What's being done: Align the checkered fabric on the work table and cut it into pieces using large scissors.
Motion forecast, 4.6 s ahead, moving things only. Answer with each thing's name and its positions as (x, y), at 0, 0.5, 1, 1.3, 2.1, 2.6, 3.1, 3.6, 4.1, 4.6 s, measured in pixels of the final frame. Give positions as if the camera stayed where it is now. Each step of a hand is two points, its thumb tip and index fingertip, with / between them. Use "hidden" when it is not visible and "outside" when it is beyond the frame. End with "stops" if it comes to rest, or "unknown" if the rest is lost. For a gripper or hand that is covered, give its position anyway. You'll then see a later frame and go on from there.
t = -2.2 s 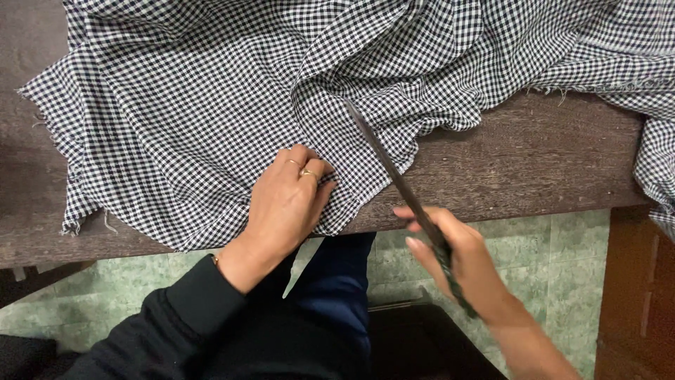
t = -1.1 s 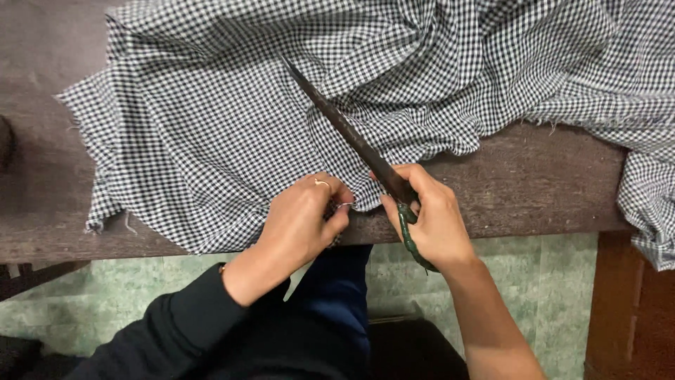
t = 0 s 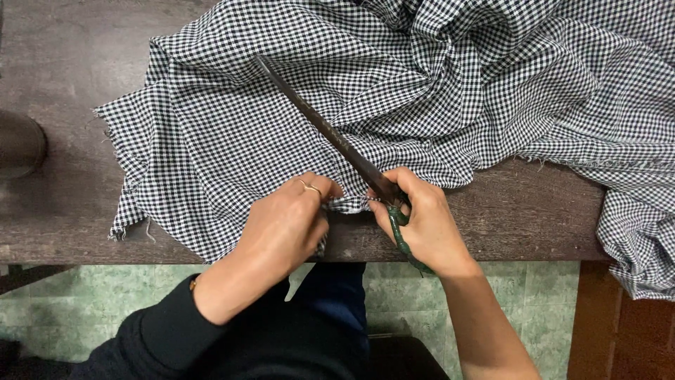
large green-handled scissors: (367, 172) (362, 173) (422, 186) (422, 187) (447, 172) (431, 172) (415, 176) (402, 172) (351, 142) (498, 208)
left hand: (321, 221)/(330, 198) (348, 212)/(340, 198) (340, 202)/(345, 196) (341, 204)/(345, 196) (335, 194)/(316, 204) (339, 181)/(336, 189) (341, 184)/(329, 199) (354, 209)/(342, 208) (350, 239)/(369, 227) (350, 237)/(350, 236)
right hand: (369, 201)/(371, 189) (368, 200)/(373, 187) (400, 211)/(405, 211) (391, 205)/(397, 206) (404, 191)/(414, 192) (393, 196)/(404, 196) (378, 206)/(387, 199) (373, 202)/(382, 195) (344, 176)/(365, 158) (462, 247)/(476, 244)

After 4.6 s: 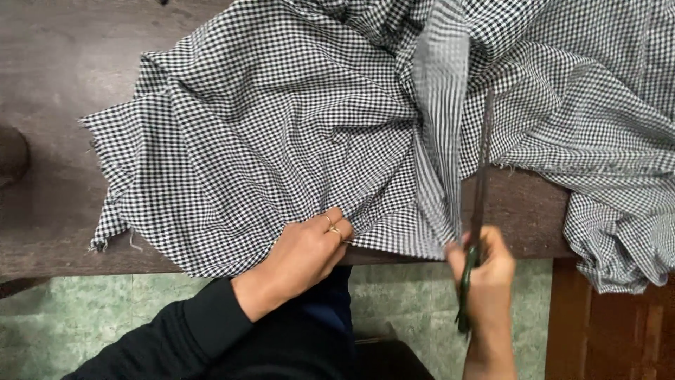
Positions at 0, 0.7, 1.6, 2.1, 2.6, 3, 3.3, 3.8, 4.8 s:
large green-handled scissors: (478, 211) (407, 195) (467, 235) (463, 232) (455, 230) (454, 229) (462, 227) (450, 216) (421, 228)
black-and-white checkered fabric: (385, 116) (382, 131) (394, 135) (392, 137) (389, 136) (390, 137) (392, 134) (392, 131) (383, 140)
left hand: (341, 242)/(341, 240) (337, 242)/(321, 253) (331, 237)/(316, 255) (333, 247)/(318, 255) (331, 241)/(328, 249) (343, 247)/(338, 253) (355, 261)/(346, 268) (359, 203)/(351, 201) (336, 218)/(343, 194)
right hand: (446, 248)/(459, 245) (389, 223)/(393, 218) (420, 250)/(421, 252) (421, 244)/(423, 250) (418, 241)/(420, 246) (424, 241)/(427, 245) (431, 239)/(434, 242) (422, 233)/(425, 235) (405, 255)/(405, 252)

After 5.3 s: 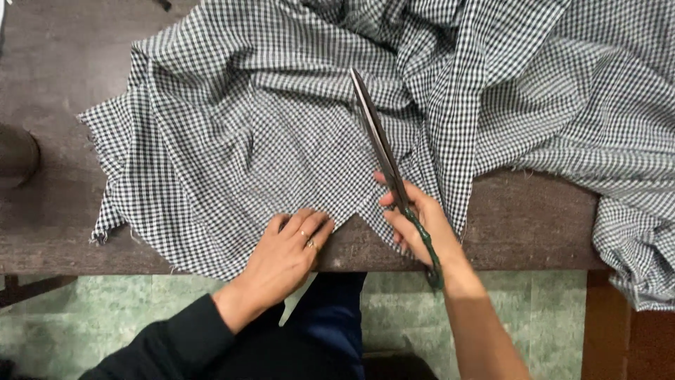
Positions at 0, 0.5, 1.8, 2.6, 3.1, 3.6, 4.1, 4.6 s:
large green-handled scissors: (397, 188) (408, 179) (435, 194) (436, 199) (461, 202) (453, 210) (463, 205) (531, 239)
black-and-white checkered fabric: (390, 121) (386, 110) (388, 122) (393, 119) (400, 121) (406, 125) (400, 123) (403, 116)
left hand: (315, 250)/(332, 223) (325, 183)/(328, 180) (374, 177)/(384, 166) (379, 170)/(372, 169) (388, 174)/(380, 166) (341, 135)/(329, 133) (335, 134)/(337, 129) (378, 231)/(396, 196)
right hand: (381, 211)/(375, 200) (388, 202)/(391, 196) (419, 211)/(423, 204) (424, 221)/(433, 213) (446, 231)/(452, 219) (443, 239)/(448, 229) (448, 226)/(454, 220) (500, 236)/(511, 240)

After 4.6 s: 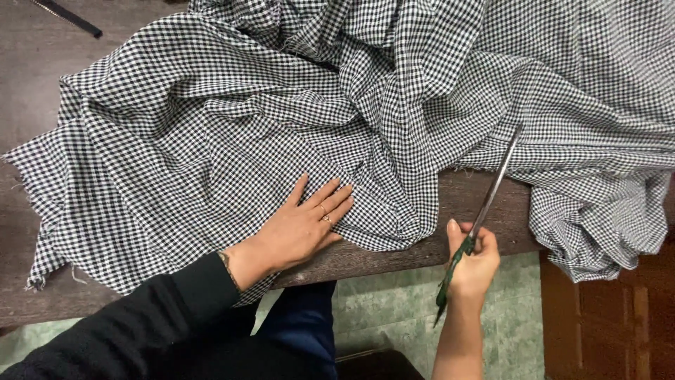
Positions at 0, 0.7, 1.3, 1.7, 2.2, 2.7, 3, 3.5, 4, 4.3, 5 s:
large green-handled scissors: (478, 224) (473, 280) (478, 202) (485, 190) stops
black-and-white checkered fabric: (353, 121) (346, 130) (350, 121) (347, 122) (355, 122) (359, 125) (356, 119) (357, 106) (344, 82) (348, 86) (356, 97)
left hand: (341, 232)/(354, 198) (290, 202)/(300, 179) (290, 184)/(294, 172) (332, 210)/(334, 206) (336, 192)/(335, 185) (338, 191)/(336, 186) (337, 194)/(335, 182) (184, 201)/(170, 177) (188, 240)/(147, 204) (261, 152)/(256, 134) (316, 135)/(304, 137)
right hand: (453, 224)/(463, 227) (445, 283)/(459, 290) (457, 206)/(488, 209) (467, 201)/(481, 198) (447, 214)/(453, 219) (405, 227)/(405, 213) (400, 230)/(404, 232) (333, 147)/(325, 145) (318, 144)/(308, 120) (331, 171)/(339, 155) (353, 188)/(355, 181)

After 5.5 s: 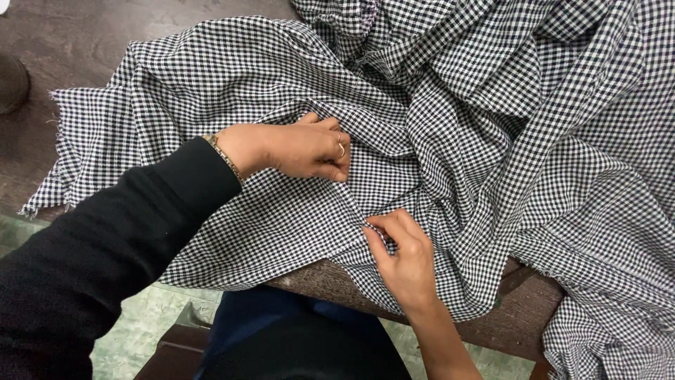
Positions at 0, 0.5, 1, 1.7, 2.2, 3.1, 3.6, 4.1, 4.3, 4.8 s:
left hand: (346, 182)/(332, 180) (339, 177)/(329, 175) (349, 159)/(345, 152) (323, 197)/(333, 162) (335, 205)/(351, 172) (338, 215)/(363, 199) (334, 215)/(369, 198) (350, 217)/(362, 188) (341, 216)/(351, 193) (341, 253)/(339, 245)
right hand: (366, 229)/(367, 223) (368, 227)/(369, 221) (373, 225)/(382, 218) (334, 232)/(344, 187) (337, 227)/(345, 186) (408, 210)/(387, 202) (409, 246)/(379, 235) (385, 216)/(372, 213) stops

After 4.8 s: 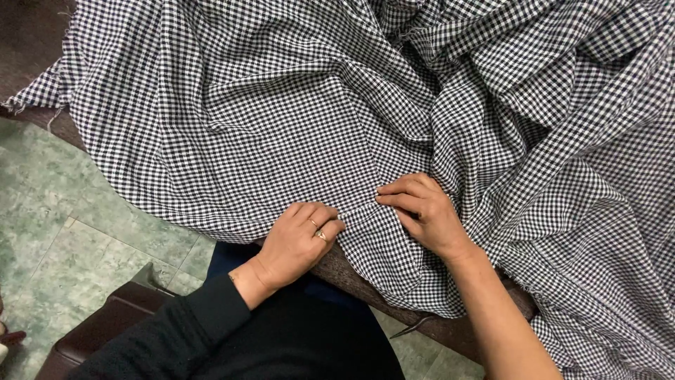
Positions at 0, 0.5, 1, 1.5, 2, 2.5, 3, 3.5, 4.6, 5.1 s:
left hand: (339, 232)/(339, 224) (333, 228)/(330, 214) (332, 227)/(328, 222) (349, 247)/(362, 241) (331, 220)/(342, 220) (327, 218)/(348, 195) (360, 239)/(358, 233) (376, 199)/(371, 186) (373, 186)/(368, 188) (373, 188)/(365, 191)
right hand: (391, 203)/(377, 202) (389, 200)/(379, 199) (389, 204)/(384, 198) (393, 209)/(387, 194) (390, 204)/(388, 202) (386, 195)/(390, 193) (388, 192)/(392, 190) (386, 190)/(392, 188) (384, 191)/(390, 202) (385, 193)/(391, 204)

